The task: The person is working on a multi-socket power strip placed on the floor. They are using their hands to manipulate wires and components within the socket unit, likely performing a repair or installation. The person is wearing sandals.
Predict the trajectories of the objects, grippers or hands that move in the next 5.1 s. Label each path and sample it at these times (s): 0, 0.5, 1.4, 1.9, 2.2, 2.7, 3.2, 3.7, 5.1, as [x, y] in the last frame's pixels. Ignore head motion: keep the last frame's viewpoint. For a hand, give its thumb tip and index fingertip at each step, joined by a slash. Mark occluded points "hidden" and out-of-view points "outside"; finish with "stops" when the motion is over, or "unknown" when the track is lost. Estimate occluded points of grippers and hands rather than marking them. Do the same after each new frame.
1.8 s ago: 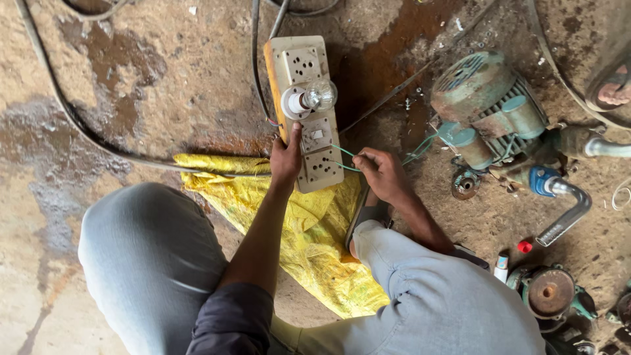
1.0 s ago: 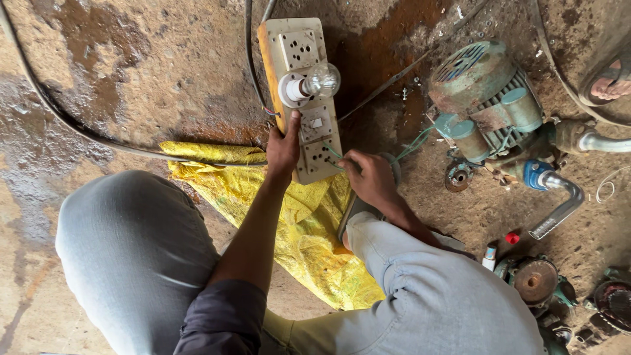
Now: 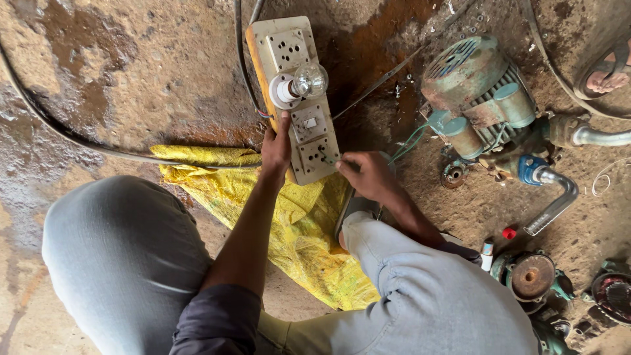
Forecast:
beige power strip with light bulb: [295, 101] [296, 102] [298, 102] [300, 102] [292, 95] [296, 93] [302, 98] [303, 99] [308, 97]
pair of green wires: [400, 152] [404, 152] [408, 153] [410, 153] [409, 150] [413, 152] [410, 152] [408, 155] hidden
left hand: [285, 115]/[277, 126] [286, 114]/[277, 125] [288, 114]/[280, 130] [289, 115]/[283, 131] [285, 117]/[282, 131] [290, 114]/[293, 124] [294, 116]/[287, 123] [296, 115]/[292, 130] [301, 116]/[293, 128]
right hand: [340, 167]/[341, 165] [338, 155]/[345, 158] [347, 153]/[347, 150] [352, 143]/[351, 143] [349, 146]/[348, 142] [351, 153]/[349, 154] [359, 152]/[355, 156] [357, 153]/[356, 159] [356, 158]/[365, 149]

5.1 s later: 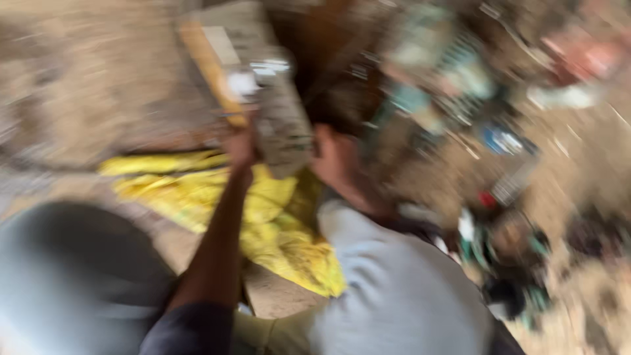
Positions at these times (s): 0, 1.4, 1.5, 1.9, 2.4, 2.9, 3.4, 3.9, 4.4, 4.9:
beige power strip with light bulb: [251, 89] [278, 54] [278, 55] [278, 53] [283, 40] [285, 35] [284, 38] [279, 39] [281, 29] [287, 29]
pair of green wires: hidden hidden hidden [395, 104] [392, 93] [391, 93] [382, 106] [380, 101] [394, 88] [396, 93]
left hand: [246, 110]/[244, 123] [302, 74]/[268, 91] [304, 73]/[271, 88] [296, 85]/[255, 105] [308, 65]/[274, 98] [312, 61]/[287, 86] [317, 54]/[291, 81] [310, 57]/[281, 78] [311, 55]/[259, 91] [312, 58]/[270, 91]
right hand: [308, 145]/[315, 134] [328, 108]/[332, 109] [330, 106]/[336, 104] [341, 85]/[348, 86] [336, 80]/[341, 83] [332, 75]/[339, 79] [328, 83]/[332, 89] [324, 85]/[327, 86] [337, 74]/[340, 84] [340, 83]/[348, 85]

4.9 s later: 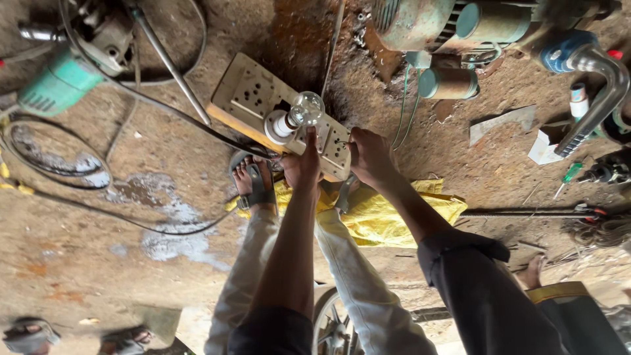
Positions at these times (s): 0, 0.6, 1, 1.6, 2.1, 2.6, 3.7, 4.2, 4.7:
left hand: [314, 128]/[298, 156] [292, 133]/[297, 151] [293, 135]/[299, 153] [294, 136]/[301, 153] [295, 136]/[296, 150] [290, 134]/[299, 154] [288, 132]/[287, 146] [289, 132]/[295, 147] [287, 132]/[292, 148]

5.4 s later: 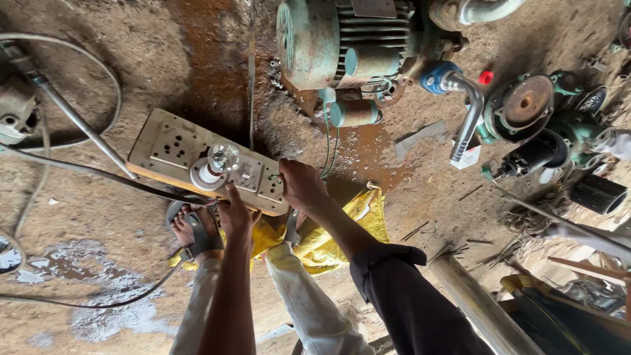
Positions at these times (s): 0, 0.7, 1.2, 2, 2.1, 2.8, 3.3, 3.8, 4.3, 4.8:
right hand: [280, 179]/[287, 178] [281, 175]/[288, 174] [281, 175]/[288, 175] [285, 174]/[288, 172] [284, 173]/[289, 172] [288, 175]/[290, 173] [286, 175]/[286, 171] [291, 175]/[287, 168] stops

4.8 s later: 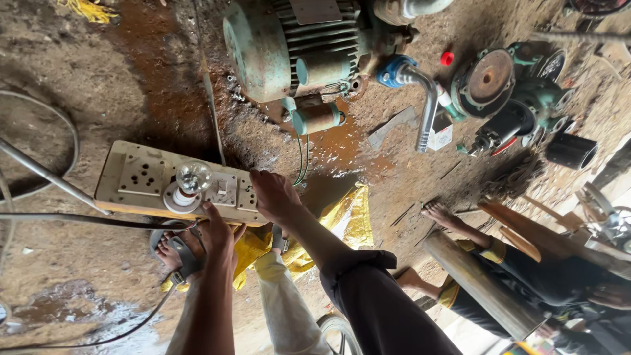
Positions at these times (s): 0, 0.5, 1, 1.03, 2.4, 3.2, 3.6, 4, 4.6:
beige power strip with light bulb: [183, 183] [181, 186] [177, 183] [176, 184] [176, 190] [152, 180] [147, 180] [148, 190] [143, 191]
pair of green wires: [303, 166] [299, 164] [300, 166] [300, 167] [285, 156] [278, 144] [274, 150] [271, 157] [271, 159]
left hand: [205, 205]/[211, 215] [203, 204]/[208, 214] [198, 202]/[203, 216] [198, 203]/[203, 217] [198, 199]/[207, 200] [192, 200]/[187, 198] [186, 198]/[182, 201] [189, 205]/[186, 211] [184, 208]/[178, 214]
right hand: [262, 190]/[257, 181] [260, 187]/[253, 177] [257, 188]/[254, 181] [257, 187]/[254, 181] [239, 180]/[240, 169] [226, 173]/[228, 162] [227, 173]/[224, 165] [225, 177]/[223, 169] [224, 182]/[221, 168]

